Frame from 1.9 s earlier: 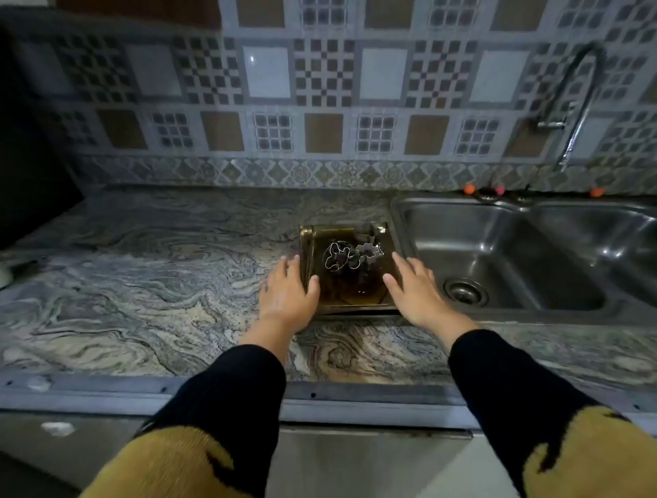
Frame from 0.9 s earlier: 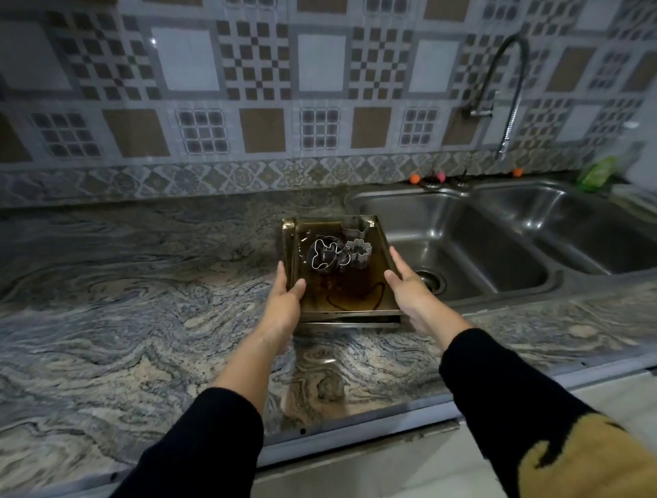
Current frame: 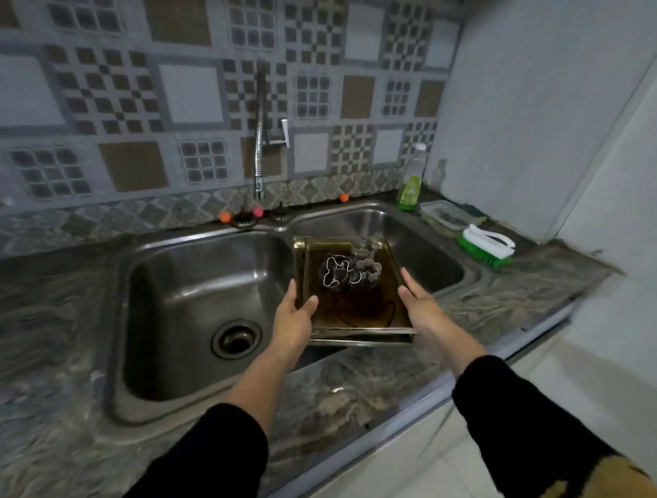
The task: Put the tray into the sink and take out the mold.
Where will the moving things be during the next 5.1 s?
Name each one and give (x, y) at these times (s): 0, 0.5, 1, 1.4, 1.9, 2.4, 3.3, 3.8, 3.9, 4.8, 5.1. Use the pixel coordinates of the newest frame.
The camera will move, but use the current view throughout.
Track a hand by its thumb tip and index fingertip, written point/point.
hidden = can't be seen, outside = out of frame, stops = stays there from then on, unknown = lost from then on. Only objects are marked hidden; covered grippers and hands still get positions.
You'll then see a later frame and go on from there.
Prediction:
stained metal baking tray: (351, 285) (385, 242) (398, 250) (401, 251) (404, 252) (404, 252) (404, 252) (404, 252) (404, 252) (399, 232) (405, 228)
stained metal baking tray: (359, 341) (390, 287) (397, 293) (398, 300) hidden hidden hidden hidden hidden hidden hidden
bunch of metal cookie molds: (351, 268) (381, 239) (378, 256) (377, 260) (380, 268) (379, 271) (342, 280) stops
left hand: (314, 298)/(296, 278) (356, 259)/(348, 247) (366, 281)/(363, 271) (369, 285)/(357, 276) (382, 285)/(354, 261) (387, 284)/(370, 270) (360, 291)/(329, 280) (378, 279)/(360, 269) (379, 282)/(360, 272) (363, 239)/(348, 227) (370, 233)/(356, 220)
right hand: (401, 285)/(402, 267) (419, 246)/(417, 238) (411, 255)/(405, 251) (408, 267)/(403, 256) (400, 273)/(392, 254) (391, 273)/(375, 265) (351, 277)/(332, 271) (390, 263)/(380, 257) (397, 266)/(389, 258) (416, 226)/(408, 222) (472, 233)/(469, 220)

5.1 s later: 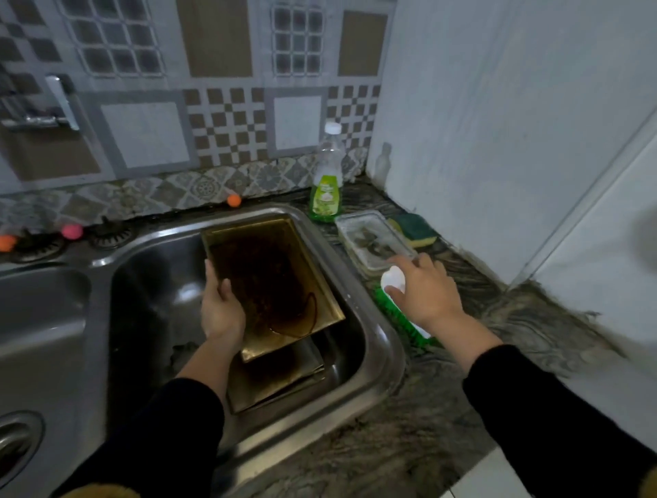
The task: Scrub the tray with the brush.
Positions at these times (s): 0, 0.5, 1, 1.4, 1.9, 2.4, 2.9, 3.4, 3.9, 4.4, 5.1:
stained metal baking tray: (269, 282) (273, 279) (259, 283) (259, 287) (256, 282) (267, 277) (248, 276) (239, 281) (209, 268) (216, 237) (208, 256)
white scrub brush with green bristles: (404, 306) (409, 306) (374, 236) (375, 229) (272, 221) (274, 221) (232, 229) (202, 231) (228, 259) (247, 167) (253, 154)
left hand: (222, 280)/(205, 257) (226, 275)/(209, 253) (213, 283)/(192, 257) (214, 289)/(194, 263) (209, 278)/(189, 248) (219, 271)/(202, 240) (212, 267)/(194, 234) (197, 272)/(183, 241) (175, 267)/(152, 235) (238, 267)/(218, 228) (185, 256)/(151, 229)
right hand: (388, 285)/(390, 260) (387, 291)/(398, 262) (356, 227)/(363, 207) (355, 217)/(361, 198) (260, 210)/(270, 181) (264, 212)/(274, 181) (223, 221)/(234, 186) (190, 223)/(197, 187) (218, 252)/(228, 217) (203, 180)/(222, 139) (245, 155)/(255, 122)

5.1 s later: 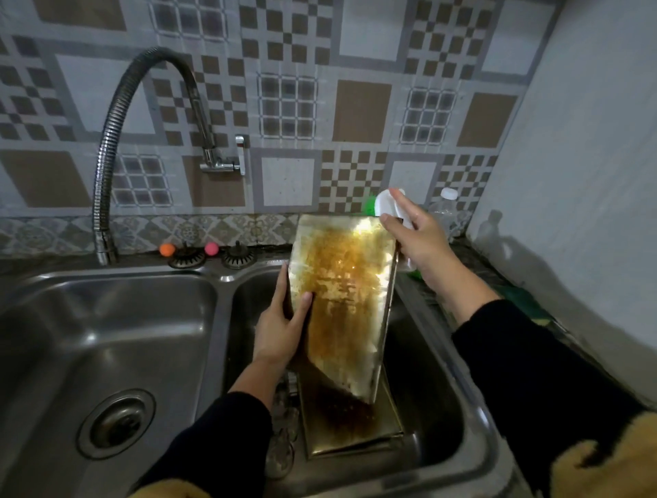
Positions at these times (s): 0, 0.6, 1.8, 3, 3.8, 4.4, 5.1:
stained metal baking tray: (343, 300) (328, 271) (346, 313) (277, 433) (102, 391) (128, 420) (127, 422)
white scrub brush with green bristles: (392, 216) (334, 307) (374, 252) (354, 326) (174, 338) (195, 332) (318, 339)
left hand: (308, 291)/(284, 262) (290, 272)/(271, 248) (298, 309)/(280, 276) (212, 375)/(156, 342) (70, 372)/(38, 351) (118, 405)/(92, 380) (282, 349)/(279, 324)
right hand: (380, 214)/(391, 187) (321, 320)/(330, 272) (366, 236)/(390, 203) (333, 278)/(341, 236) (160, 336)/(174, 283) (187, 338)/(194, 284) (303, 334)/(314, 286)

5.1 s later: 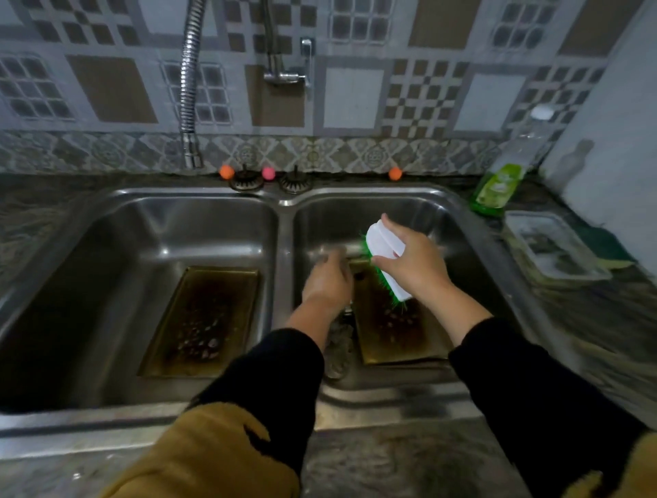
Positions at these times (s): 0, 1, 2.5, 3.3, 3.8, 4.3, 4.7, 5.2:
stained metal baking tray: (395, 316) (400, 303) (424, 261) (427, 264) (417, 260) (431, 258) (434, 256) (442, 227)
white scrub brush with green bristles: (387, 260) (501, 224) (439, 220) (405, 243) (398, 234) (441, 214) (445, 233) (478, 184)
left hand: (346, 269)/(342, 247) (378, 296)/(366, 275) (399, 268)/(373, 228) (387, 260)/(373, 228) (378, 262)/(368, 222) (400, 256)/(387, 219) (401, 257)/(398, 214) (445, 264)/(436, 212)
right hand: (372, 253)/(384, 208) (487, 230)/(501, 174) (442, 198)/(447, 174) (407, 213)/(401, 203) (415, 194)/(398, 226) (462, 173)/(445, 207) (467, 194)/(443, 211) (440, 182)/(463, 147)

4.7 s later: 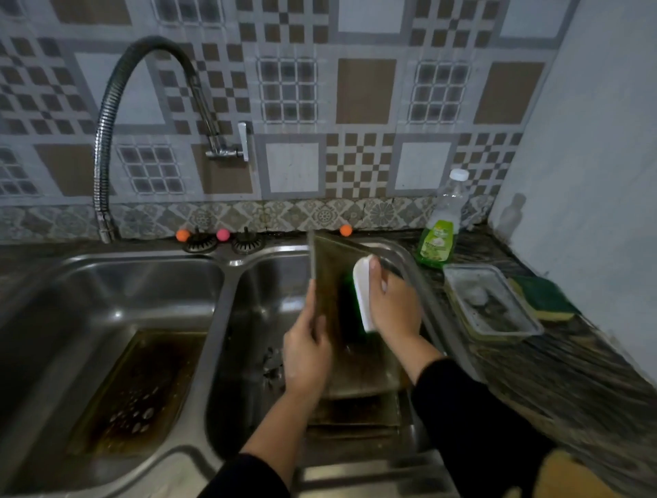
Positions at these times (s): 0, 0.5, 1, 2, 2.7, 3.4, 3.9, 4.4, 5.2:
stained metal baking tray: (354, 316) (359, 287) (346, 289) (365, 276) (327, 267) (314, 288) (269, 270) (192, 311) (131, 394)
white scrub brush with green bristles: (363, 293) (387, 245) (386, 233) (383, 210) (327, 310) (333, 216) (348, 195) (262, 246) (205, 299)
left hand: (321, 318)/(312, 276) (360, 325)/(341, 275) (308, 285)/(278, 257) (322, 267)/(309, 239) (283, 269)/(272, 241) (294, 284)/(284, 245) (256, 275)/(264, 237) (178, 289)/(163, 259) (118, 390)/(93, 361)
right hand: (376, 255)/(364, 270) (349, 244)/(372, 211) (386, 217)/(402, 194) (373, 199)/(396, 165) (314, 326)/(329, 279) (308, 201)/(347, 167) (317, 196)/(345, 163) (242, 226)/(277, 201) (191, 291)/(214, 254)

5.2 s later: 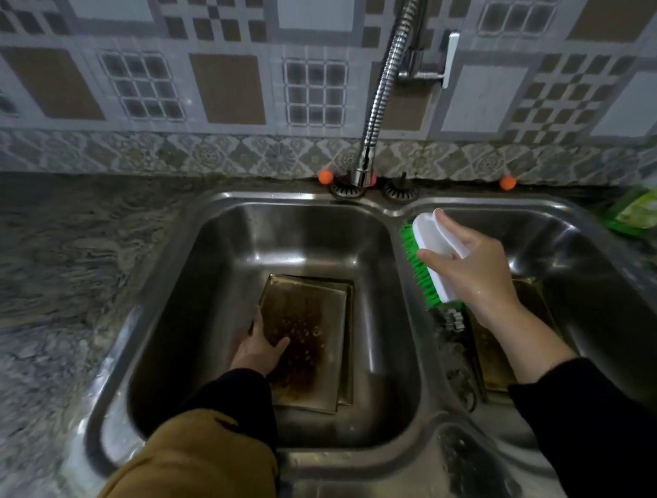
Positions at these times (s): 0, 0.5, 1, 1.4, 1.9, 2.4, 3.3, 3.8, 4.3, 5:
stained metal baking tray: (508, 344) (508, 344) (508, 344) (508, 344) (523, 336) (562, 335) (597, 286) (608, 294) (635, 298) (595, 283)
white scrub brush with green bristles: (433, 259) (461, 276) (580, 300) (591, 294) (613, 287) outside (633, 298) (622, 299) (602, 267) (607, 270)
left hand: (285, 337)/(251, 306) (299, 308)/(271, 275) (486, 299)/(490, 272) (480, 314)/(468, 299) (494, 309)/(476, 284) (527, 318)/(497, 269) (555, 270)/(508, 222) (567, 278)/(528, 223) (549, 262)/(532, 224) (524, 268)/(515, 217)
right hand: (420, 249)/(440, 206) (444, 269)/(461, 223) (561, 287)/(578, 246) (580, 285)/(588, 246) (600, 279)/(607, 239) outside (621, 304)/(632, 254) (607, 307)/(615, 259) (592, 276)/(597, 230) (597, 277)/(603, 234)

